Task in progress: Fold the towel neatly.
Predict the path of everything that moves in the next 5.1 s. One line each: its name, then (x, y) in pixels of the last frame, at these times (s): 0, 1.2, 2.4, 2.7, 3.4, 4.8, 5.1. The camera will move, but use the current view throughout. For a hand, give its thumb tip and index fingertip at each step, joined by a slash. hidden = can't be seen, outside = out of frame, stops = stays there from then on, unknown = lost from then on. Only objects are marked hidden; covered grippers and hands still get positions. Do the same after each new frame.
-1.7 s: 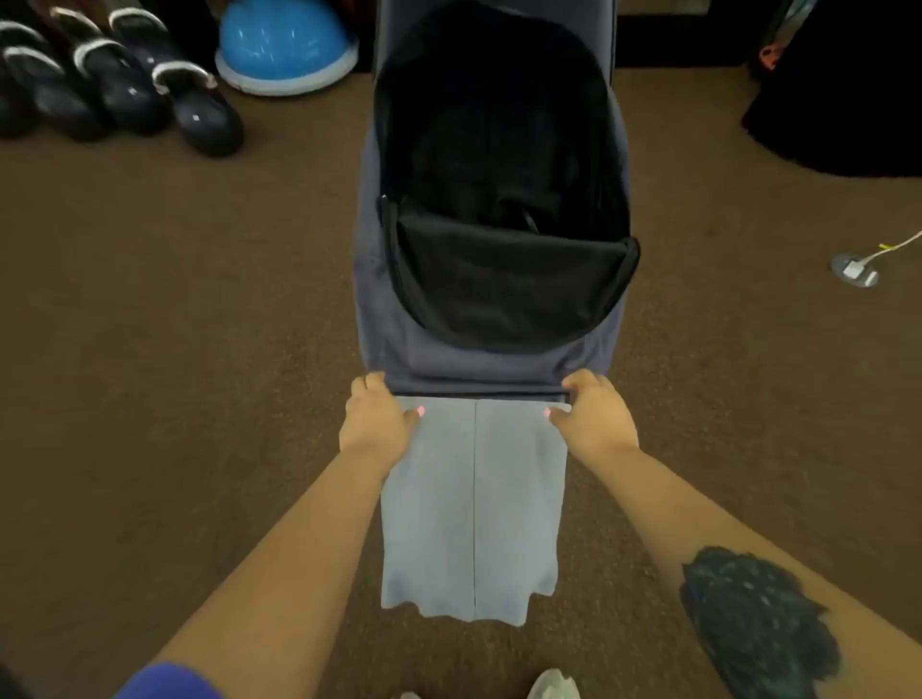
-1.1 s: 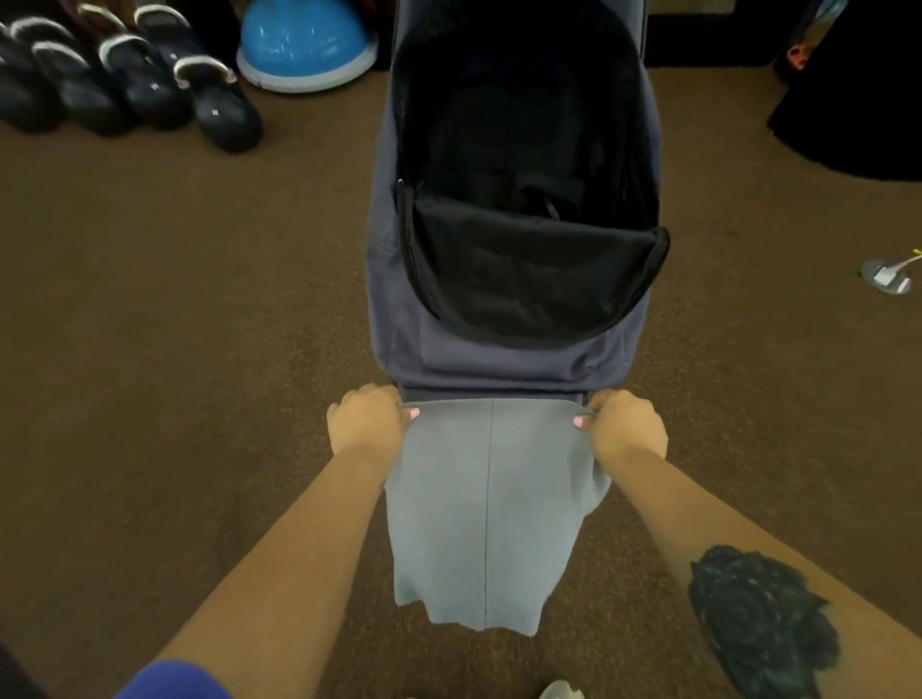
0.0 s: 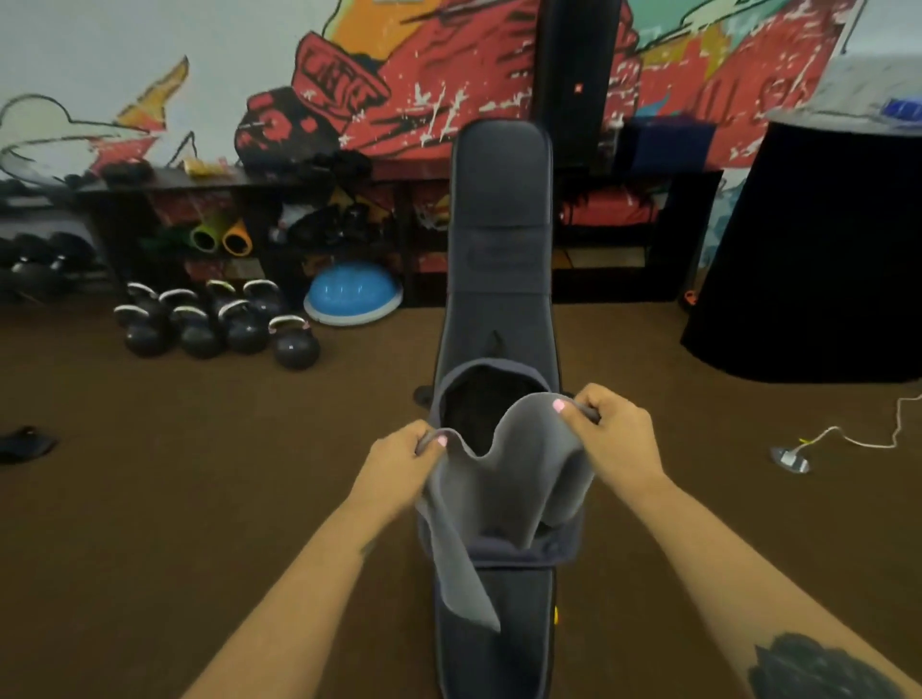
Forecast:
gray towel: (504, 487) (503, 453) (489, 376) (508, 390) (495, 389) (546, 361) (542, 371)
left hand: (441, 436)/(430, 460) (513, 271)/(515, 302) (416, 259)/(421, 273) (412, 282)/(399, 270) (473, 290)/(472, 289) (422, 299)/(437, 294) (427, 306)/(437, 293)
right hand: (558, 402)/(574, 424) (608, 356)/(600, 364) (600, 366)/(594, 375) (616, 338)/(629, 344) (592, 356)/(610, 333) (646, 247)/(638, 244) (645, 273)/(640, 274)

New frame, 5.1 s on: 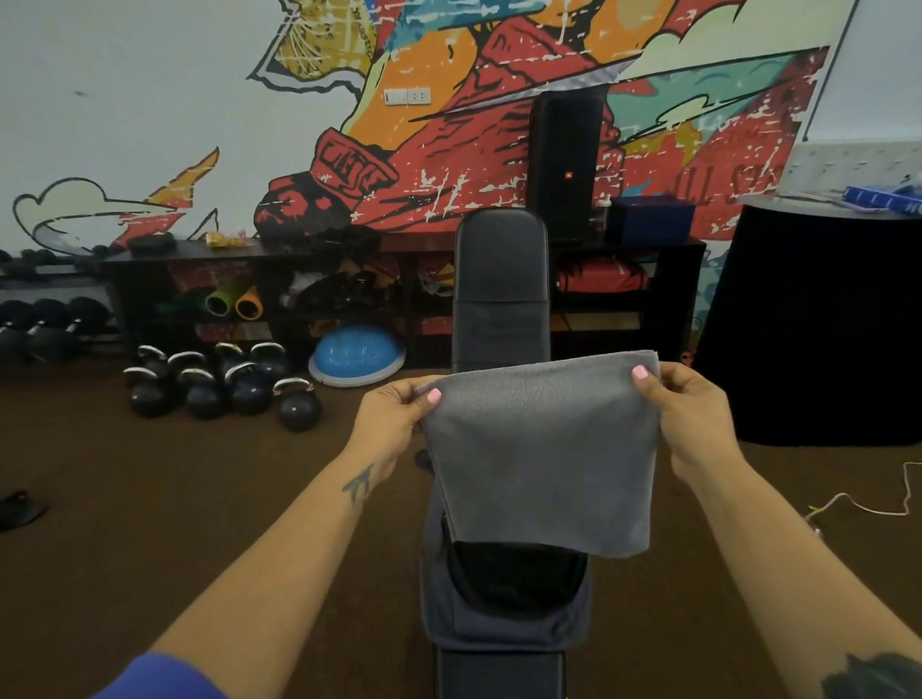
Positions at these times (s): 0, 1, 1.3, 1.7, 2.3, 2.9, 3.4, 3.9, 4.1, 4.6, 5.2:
gray towel: (545, 454) (534, 487) (528, 494) (522, 470) (506, 456) (510, 440) (493, 466) (518, 438) (520, 442) (502, 456) (527, 442)
left hand: (438, 391)/(448, 380) (517, 400)/(523, 405) (521, 400)/(531, 397) (539, 394)/(529, 390) (495, 371)/(511, 369) (471, 370)/(486, 365) (492, 377)/(508, 373) (506, 440)/(502, 438) (514, 435)/(515, 436) (491, 397)/(494, 396) (489, 401)/(466, 387)
right hand: (634, 365)/(630, 367) (547, 409)/(547, 412) (530, 410)/(531, 397) (527, 408)/(519, 398) (546, 400)/(525, 400) (541, 384)/(549, 389) (485, 401)/(519, 401) (496, 344)/(533, 354) (528, 335)/(549, 343) (567, 391)/(530, 451) (564, 387)/(559, 398)

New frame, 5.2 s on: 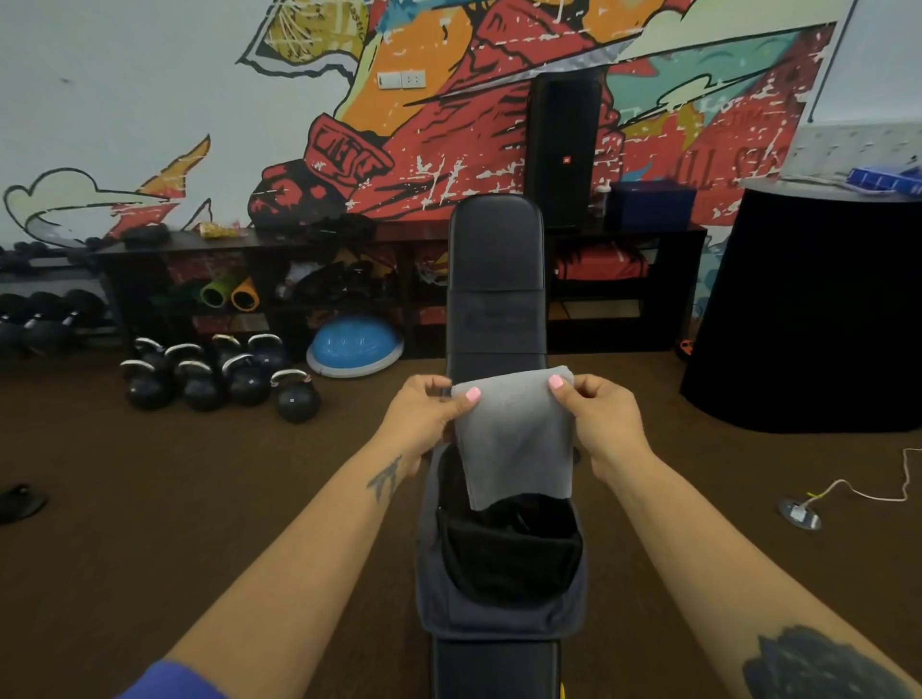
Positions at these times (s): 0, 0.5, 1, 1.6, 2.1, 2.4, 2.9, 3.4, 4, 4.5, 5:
gray towel: (516, 435) (522, 426) (512, 428) (517, 444) (516, 470) (501, 480) (528, 468) (535, 469) (552, 484) (518, 456) (500, 437)
left hand: (476, 393)/(454, 379) (477, 382)/(480, 379) (482, 384)/(475, 371) (509, 407)/(504, 401) (532, 417)/(508, 439) (504, 415)/(501, 438) (503, 404)/(510, 415) (510, 404)/(517, 410) (508, 430)/(516, 448) (491, 424)/(484, 426) (494, 449)/(480, 409)
right hand: (553, 378)/(548, 390) (559, 365)/(555, 381) (553, 378)/(544, 378) (533, 397)/(526, 384) (511, 401)/(512, 414) (527, 466)/(521, 458) (554, 417)/(548, 401) (577, 405)/(558, 420) (602, 417)/(575, 445) (536, 446)/(531, 444) (513, 433)/(523, 427)

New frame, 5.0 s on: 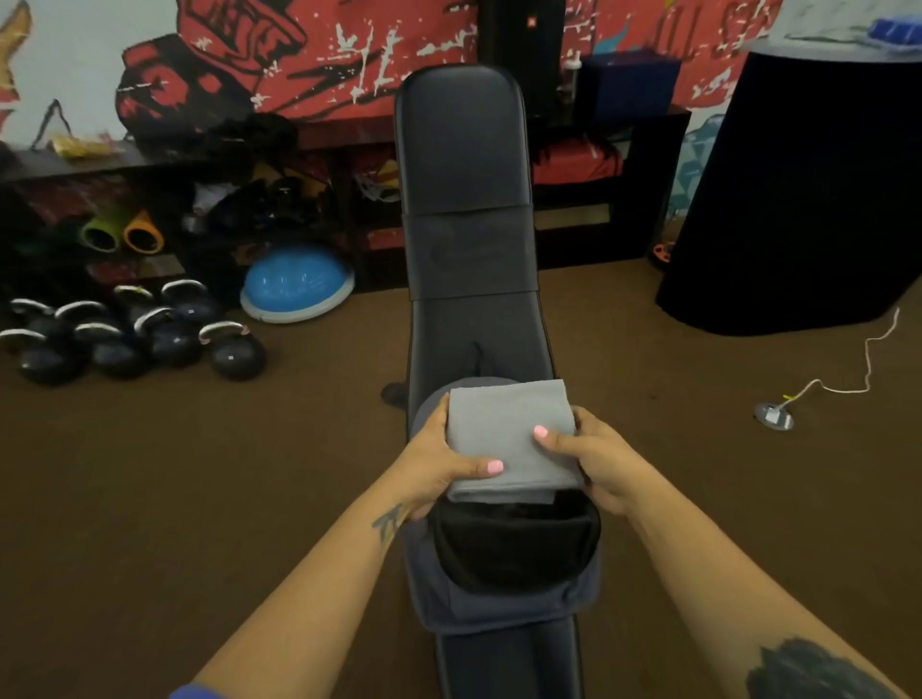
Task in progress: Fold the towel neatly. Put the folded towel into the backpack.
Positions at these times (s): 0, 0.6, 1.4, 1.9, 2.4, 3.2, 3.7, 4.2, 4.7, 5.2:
gray towel: (510, 438) (542, 434) (502, 422) (482, 445) (458, 491) hidden hidden hidden hidden hidden
blue-gray backpack: (501, 522) (501, 522) (499, 505) (503, 501) (511, 496) (502, 495) (503, 499) (500, 495) (503, 492) (505, 489)
dark bottle: hidden hidden (508, 493) (508, 493) (508, 493) (508, 493) (508, 493) (504, 502) (501, 509) (460, 490)
left hand: (510, 469)/(474, 395) (476, 463)/(472, 448) (482, 483)/(480, 476) (487, 506)/(487, 505) (488, 501)/(486, 502) (480, 464)/(479, 461) (446, 462)/(449, 455) (512, 504)/(496, 498) (498, 539)/(494, 534) (500, 533)/(496, 530)
right hand: (530, 435)/(537, 415) (547, 426)/(546, 419) (521, 412)/(502, 406) (489, 438)/(484, 437) (461, 484)/(463, 492) (482, 446)/(494, 454) (509, 453)/(513, 446) (511, 480)/(526, 487) (513, 531)/(522, 502) (466, 513)/(450, 473)

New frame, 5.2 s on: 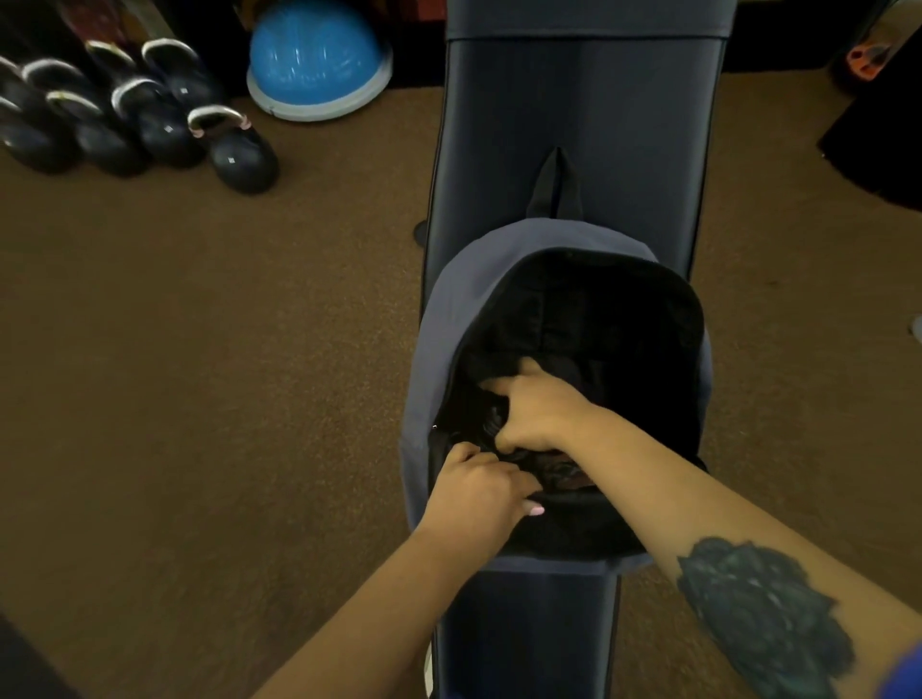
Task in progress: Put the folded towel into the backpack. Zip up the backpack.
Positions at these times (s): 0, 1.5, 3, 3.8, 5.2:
dark bottle: (490, 422) (508, 430) hidden hidden hidden
patterned pouch with brown trim: (559, 473) (557, 467) (577, 459) (569, 480) (569, 480)
left hand: (545, 493)/(538, 477) (521, 414)/(501, 412) (527, 422)/(505, 396) (496, 392)/(514, 365) (413, 424)/(419, 418)
right hand: (496, 441)/(480, 373) (588, 475)/(577, 437) (608, 450)/(622, 441) (549, 410)/(565, 403) (413, 420)/(443, 408)

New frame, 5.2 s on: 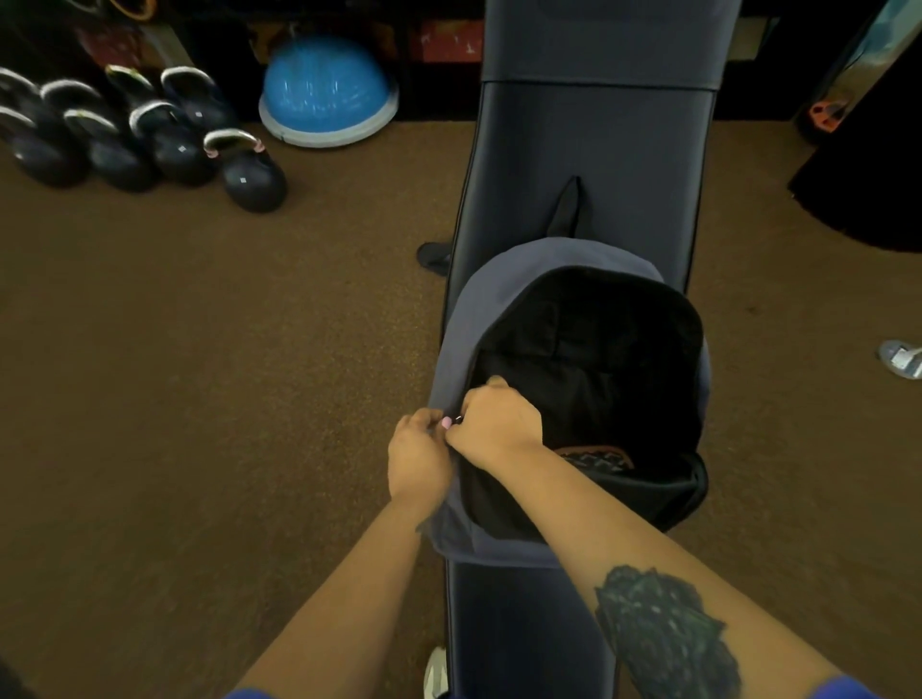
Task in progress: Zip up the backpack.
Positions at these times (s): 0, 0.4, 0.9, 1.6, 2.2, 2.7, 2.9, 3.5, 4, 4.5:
left hand: (439, 418)/(443, 414) (436, 422)/(444, 421) (450, 438)/(435, 424) (436, 419)/(447, 427) (445, 435)/(430, 419) (436, 429)/(417, 414) (432, 436)/(419, 425) (443, 429)/(444, 430) (448, 432)/(434, 442) (480, 359)/(479, 351)
right hand: (443, 413)/(467, 404) (443, 415)/(471, 402) (452, 417)/(467, 426) (452, 416)/(471, 419) (454, 418)/(468, 423) (452, 425)/(446, 427) (445, 416)/(443, 418) (448, 398)/(460, 406) (473, 341)/(489, 352) (476, 332)/(488, 344)

